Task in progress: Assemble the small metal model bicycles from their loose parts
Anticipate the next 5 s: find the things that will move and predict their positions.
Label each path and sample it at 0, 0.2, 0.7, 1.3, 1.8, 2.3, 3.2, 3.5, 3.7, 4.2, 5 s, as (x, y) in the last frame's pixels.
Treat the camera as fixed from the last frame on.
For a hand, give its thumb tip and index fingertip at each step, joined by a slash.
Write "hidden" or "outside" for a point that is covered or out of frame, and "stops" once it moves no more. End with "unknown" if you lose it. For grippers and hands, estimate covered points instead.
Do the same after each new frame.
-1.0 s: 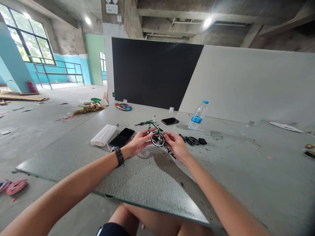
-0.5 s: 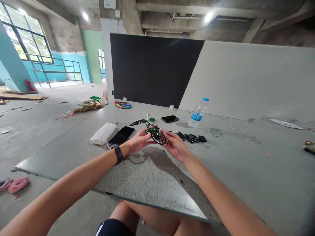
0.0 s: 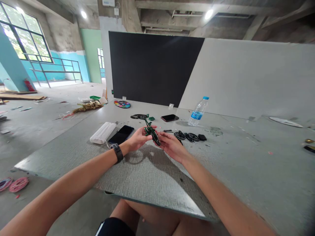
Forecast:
small black screwdriver: hidden hidden (166, 141) (165, 140) (164, 140) (166, 137) (168, 135) (166, 136) (166, 137) (165, 138) (164, 138)
left hand: (153, 137)/(156, 128) (151, 130)/(149, 128) (152, 128)/(147, 129) (153, 130)/(148, 130) (152, 129)/(146, 129) (153, 130)/(148, 128) (150, 127)/(143, 127) (150, 126)/(144, 129) (150, 127)/(146, 130) (152, 128)/(147, 131) (152, 129)/(146, 131)
right hand: (158, 135)/(156, 134) (161, 131)/(159, 132) (161, 143)/(158, 137) (160, 143)/(161, 139) (159, 144)/(159, 137) (162, 136)/(159, 134) (162, 133)/(160, 132) (161, 135)/(158, 132) (160, 135)/(157, 133) (159, 137)/(156, 135) (159, 139)/(155, 136)

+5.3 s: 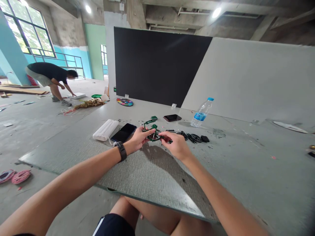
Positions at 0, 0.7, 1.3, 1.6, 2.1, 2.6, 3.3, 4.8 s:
right hand: (162, 139)/(158, 136) (160, 137)/(157, 135) (159, 136)/(157, 136) (159, 136)/(159, 136) (159, 138)/(158, 138) (159, 137)/(162, 134) (163, 132)/(163, 135) (177, 136)/(175, 138)

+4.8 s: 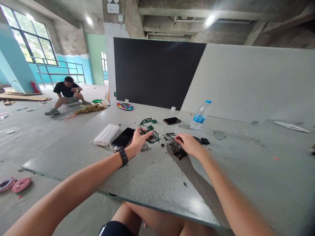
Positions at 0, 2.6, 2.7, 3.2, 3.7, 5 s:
small black screwdriver: hidden (169, 146) (167, 149) (161, 159) stops
right hand: (177, 139)/(175, 141) (164, 147)/(160, 147) (161, 150)/(157, 151) (155, 161)/(150, 163) stops

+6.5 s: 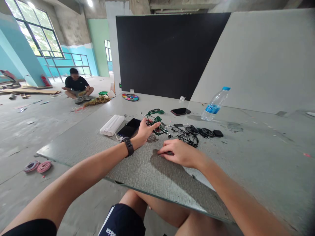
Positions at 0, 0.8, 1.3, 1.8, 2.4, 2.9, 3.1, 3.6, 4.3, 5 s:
small black screwdriver: (168, 153) (170, 153) (168, 152) (178, 133) (173, 135) (172, 136) (172, 135) (170, 136) (176, 144) (177, 139)
right hand: (163, 154)/(156, 156) (165, 155)/(158, 156) (163, 152)/(158, 154) (171, 131)/(169, 132) (167, 133)/(164, 133) (168, 133)/(165, 133) (167, 133)/(165, 134) (166, 133)/(163, 134) (169, 149)/(169, 149) (167, 140)/(168, 141)

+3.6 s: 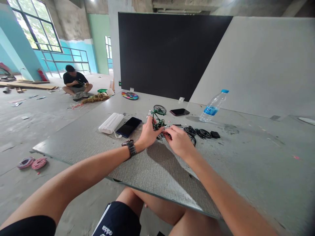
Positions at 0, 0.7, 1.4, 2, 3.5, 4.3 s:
small black screwdriver: (169, 136) (174, 144) (176, 139) (172, 144) stops
right hand: (165, 133)/(162, 134) (167, 149)/(167, 148) (166, 140)/(167, 141) (165, 146)/(160, 143) (168, 145)/(161, 146) (166, 145)/(159, 145)

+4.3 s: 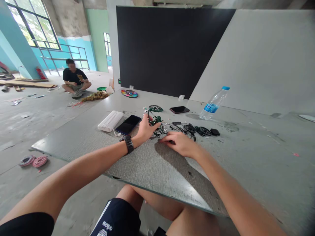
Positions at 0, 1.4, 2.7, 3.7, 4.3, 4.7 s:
green metal model bicycle: (157, 121) (158, 122) (159, 120) (158, 121) (161, 127) (161, 127)
small black screwdriver: (171, 142) (175, 133) hidden (178, 131) hidden hidden
left hand: (160, 123)/(151, 121) (160, 124)/(153, 122) (162, 126)/(156, 123) (161, 124)/(154, 122) (164, 126)/(157, 125) (164, 127)/(157, 126)
right hand: (166, 142)/(158, 142) (170, 132)/(164, 132) (167, 132)/(164, 131) (168, 128)/(170, 126) (172, 124)/(172, 123) (173, 125)/(169, 123)

